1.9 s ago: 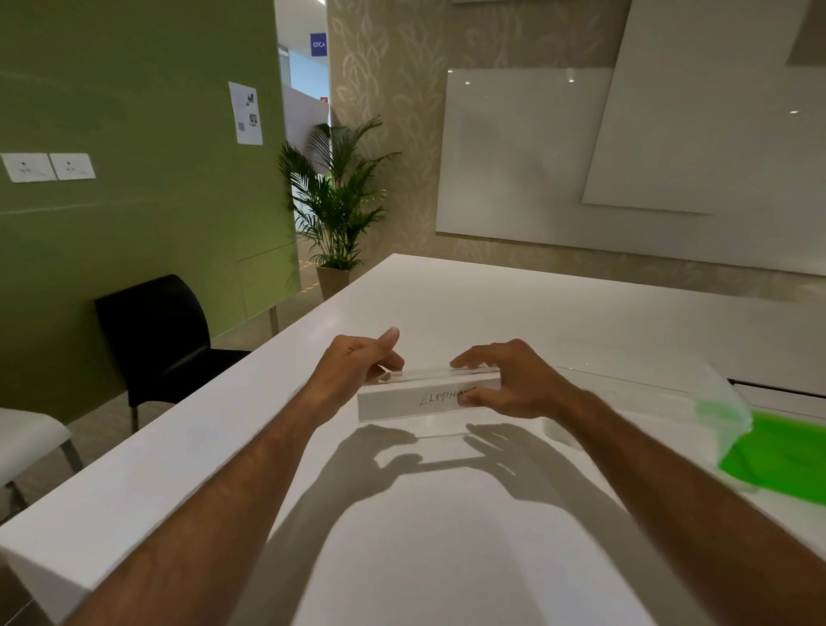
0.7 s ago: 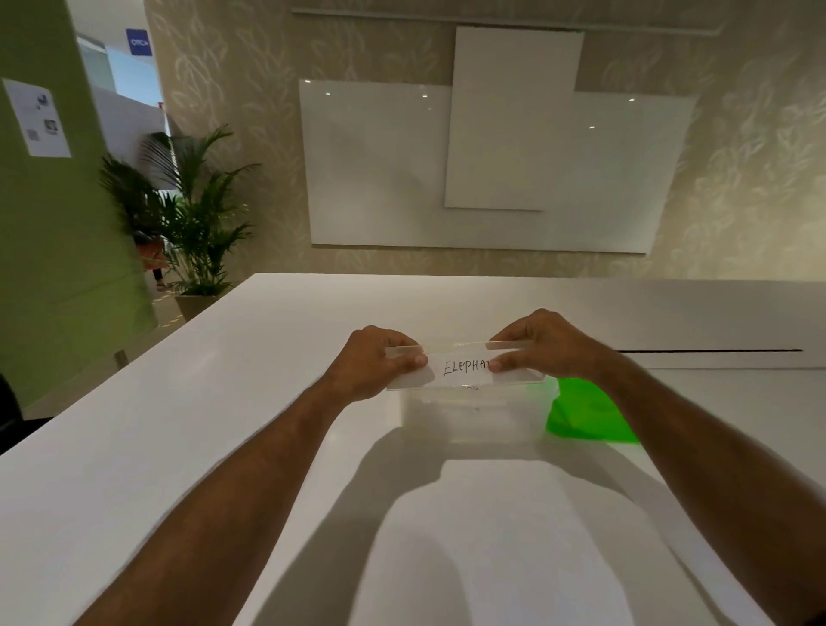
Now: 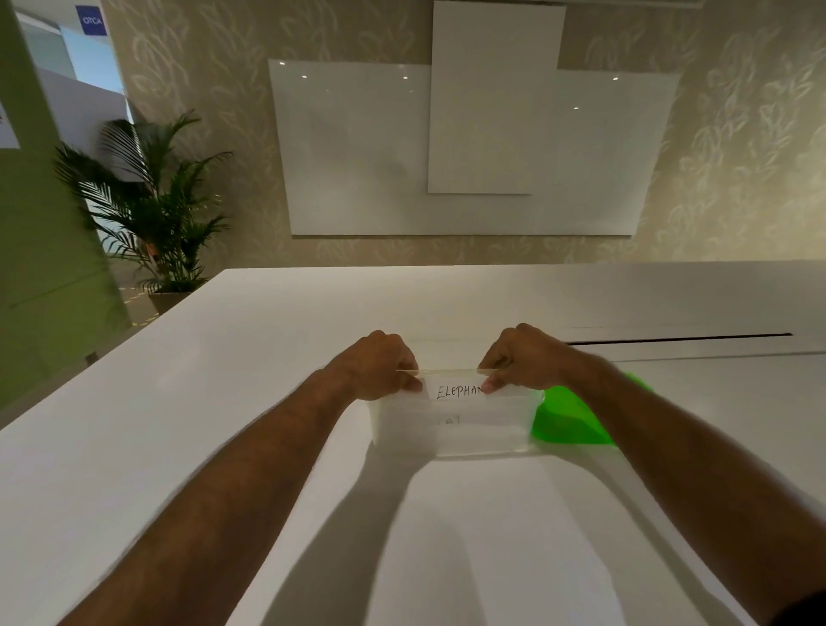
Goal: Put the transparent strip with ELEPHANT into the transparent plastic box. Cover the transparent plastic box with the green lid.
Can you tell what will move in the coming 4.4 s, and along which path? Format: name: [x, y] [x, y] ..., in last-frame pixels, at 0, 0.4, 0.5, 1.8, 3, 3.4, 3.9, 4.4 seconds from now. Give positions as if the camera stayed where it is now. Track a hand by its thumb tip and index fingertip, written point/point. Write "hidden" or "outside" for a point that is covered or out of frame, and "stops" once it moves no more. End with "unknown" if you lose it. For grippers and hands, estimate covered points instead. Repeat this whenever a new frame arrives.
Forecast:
transparent strip labeled ELEPHANT: [454, 387] [451, 406] [451, 412] [444, 430] [287, 552] [291, 573] stops
transparent plastic box: [454, 407] [454, 407] [454, 407] [444, 420] [273, 530] [279, 552] [284, 546] [284, 546]
left hand: [419, 385]/[412, 377] [416, 396]/[412, 386] [412, 398]/[412, 394] [351, 366]/[356, 368] [138, 472]/[180, 461] [138, 493]/[178, 481] [220, 446]/[189, 395] [487, 390]/[437, 319]
right hand: [483, 392]/[483, 377] [484, 397]/[478, 386] [487, 397]/[478, 391] [524, 370]/[511, 378] [391, 463]/[367, 460] [405, 478]/[379, 476] [460, 427]/[462, 403] [582, 393]/[603, 347]

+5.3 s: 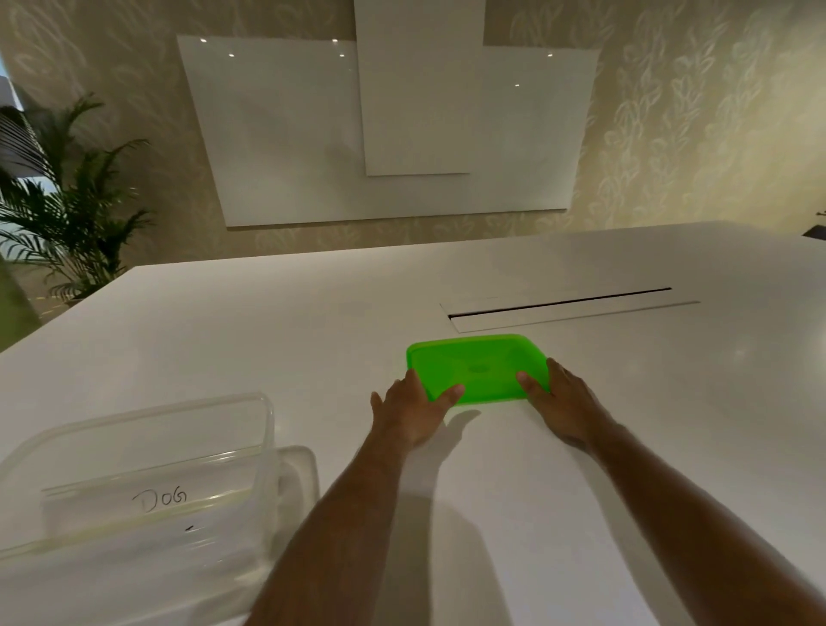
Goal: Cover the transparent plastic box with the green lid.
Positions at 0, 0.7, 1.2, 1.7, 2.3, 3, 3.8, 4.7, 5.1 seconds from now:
green plastic lid: [479, 368] [482, 350] [418, 351] [281, 376] [154, 364] [148, 332] [155, 429] [161, 458] [164, 461]
left hand: [462, 386]/[414, 378] [420, 345]/[403, 339] [339, 290]/[349, 296] [172, 318]/[190, 330] [41, 348]/[48, 352] [40, 323]/[99, 354] [39, 364]/[50, 386] [55, 395]/[53, 425] [60, 397]/[56, 431]
right hand: [521, 377]/[540, 378] [541, 346]/[554, 334] [491, 291]/[492, 289] [344, 311]/[354, 314] [224, 329]/[237, 332] [219, 354]/[215, 332] [236, 362]/[237, 355] [245, 389]/[240, 385] [245, 392]/[242, 390]

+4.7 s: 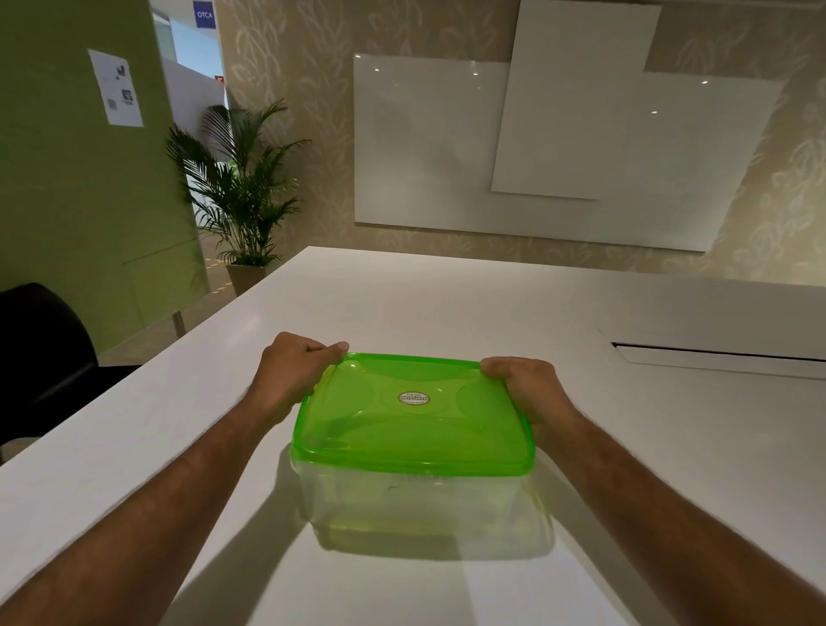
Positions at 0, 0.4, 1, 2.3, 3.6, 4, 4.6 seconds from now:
green plastic lid: [413, 410] [415, 414] [411, 415] [412, 423] stops
left hand: [346, 341]/[340, 364] [349, 343]/[340, 369] [347, 345]/[331, 373] [346, 351]/[347, 379] stops
right hand: [481, 370]/[479, 366] [481, 372]/[481, 370] [475, 371]/[475, 372] [481, 365]/[470, 388] [475, 371]/[467, 384] [458, 352]/[466, 374] [454, 357]/[460, 376]

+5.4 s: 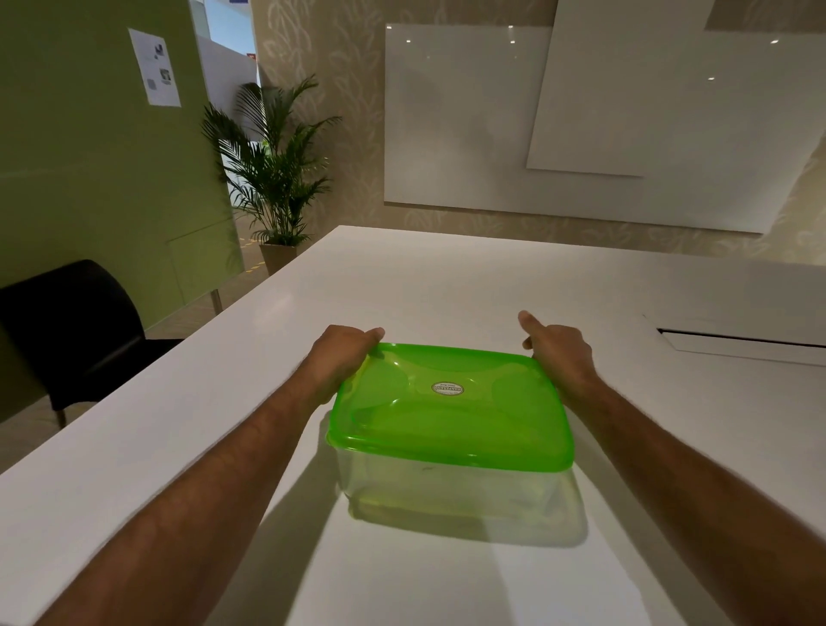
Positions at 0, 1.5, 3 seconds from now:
left hand: [382, 325]/[375, 352] [373, 395]/[344, 333] [450, 386]/[434, 334]
right hand: [522, 312]/[523, 353] [537, 384]/[569, 372] [459, 385]/[479, 336]

